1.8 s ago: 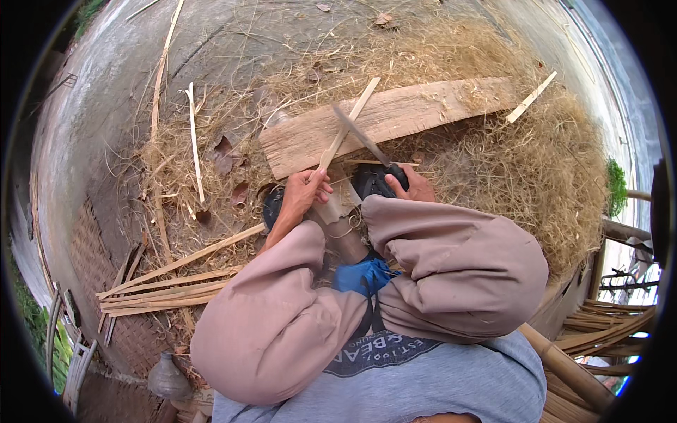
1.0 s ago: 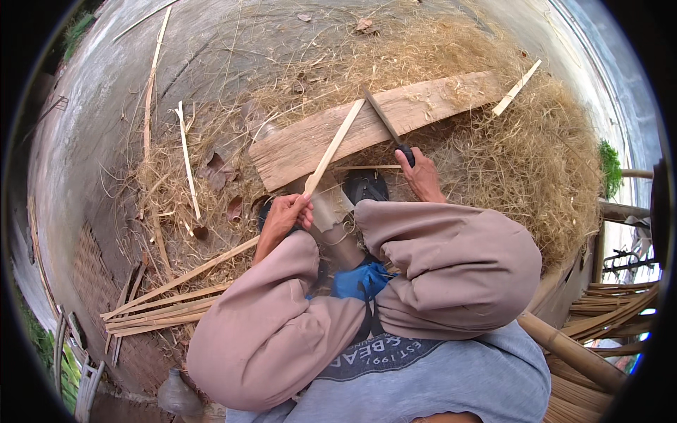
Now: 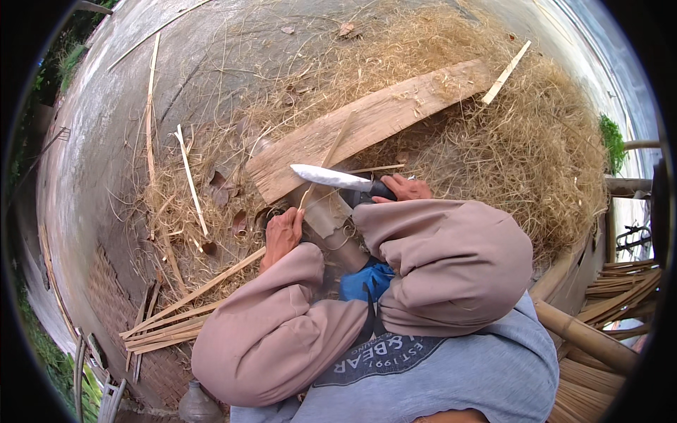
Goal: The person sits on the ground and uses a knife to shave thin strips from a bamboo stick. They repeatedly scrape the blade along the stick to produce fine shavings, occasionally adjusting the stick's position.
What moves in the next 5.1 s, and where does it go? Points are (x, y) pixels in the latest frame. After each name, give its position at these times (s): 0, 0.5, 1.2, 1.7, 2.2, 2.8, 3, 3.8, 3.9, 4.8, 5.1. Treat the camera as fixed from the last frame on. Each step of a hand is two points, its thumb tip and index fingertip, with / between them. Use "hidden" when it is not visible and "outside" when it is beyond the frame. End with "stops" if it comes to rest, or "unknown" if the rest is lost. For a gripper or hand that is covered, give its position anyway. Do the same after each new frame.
black-handled knife: (345, 181) (377, 152) (397, 137) (395, 133) (390, 137) (388, 145) (397, 145) (373, 152) (369, 158) (379, 150) (381, 141)
short flat bamboo strip: (326, 161) (327, 162) (203, 207) (190, 286) (164, 301) (263, 167) (312, 166) (330, 163) (331, 163) (320, 170) (324, 166)
left hand: (304, 209)/(295, 222) (309, 213)/(310, 229) (242, 239)/(255, 234) (218, 288)/(224, 278) (201, 300)/(202, 290) (243, 234)/(246, 233) (280, 207)/(283, 214) (299, 204)/(301, 218) (302, 205)/(303, 219) (290, 211)/(283, 216) (289, 210)/(282, 213)
right hand: (380, 187)/(392, 176) (393, 182)/(401, 178) (395, 174)/(402, 165) (385, 180)/(390, 171) (380, 184)/(384, 174) (372, 187)/(378, 178) (377, 189)/(382, 180) (390, 179)/(401, 171) (391, 183)/(403, 176) (393, 180)/(404, 175) (392, 169)/(403, 172)

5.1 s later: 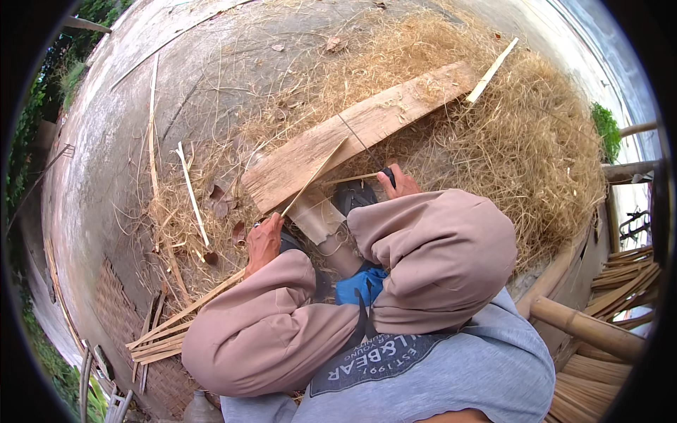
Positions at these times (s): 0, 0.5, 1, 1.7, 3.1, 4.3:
black-handled knife: (366, 149) (323, 156) (338, 149) (338, 150) (340, 156) (330, 161)
short flat bamboo strip: (313, 178) (304, 191) (305, 193) (304, 194) (317, 200) (305, 194)
left hand: (281, 222)/(276, 225) (271, 235)/(266, 238) (273, 235)/(268, 239) (273, 235)/(269, 237) (285, 228)/(284, 216) (280, 221)/(278, 214)
right hand: (377, 176)/(390, 177) (350, 178)/(366, 175) (351, 173)/(368, 171) (351, 173)/(367, 173) (360, 182)/(370, 178) (358, 184)/(368, 175)

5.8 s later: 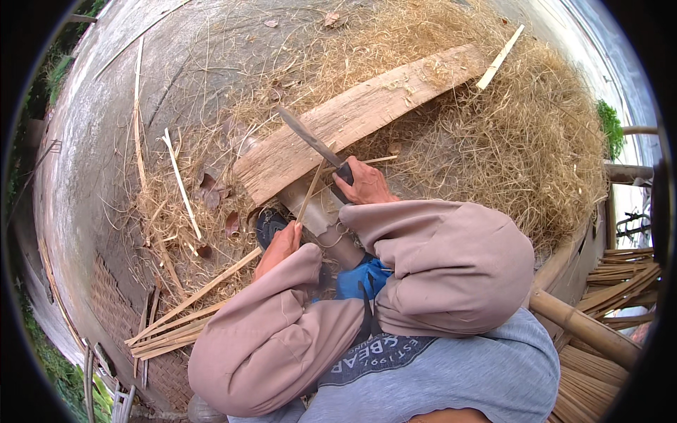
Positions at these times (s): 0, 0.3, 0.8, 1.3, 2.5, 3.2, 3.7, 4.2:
black-handled knife: (316, 145) (316, 145) (325, 139) (324, 139) (331, 134) stops
left hand: (301, 227)/(300, 233) (301, 226)/(299, 232) (301, 224)/(299, 230) (300, 226)/(299, 231) (296, 226)/(294, 220) (297, 223)/(299, 217) (292, 218)/(293, 212) (287, 216)/(290, 210)
right hand: (336, 176)/(350, 169) (337, 176)/(352, 169) (338, 173)/(353, 168) (338, 174)/(354, 171) (343, 163)/(356, 162) (343, 164)/(357, 163) (344, 162)/(356, 168) (344, 168)/(355, 175)

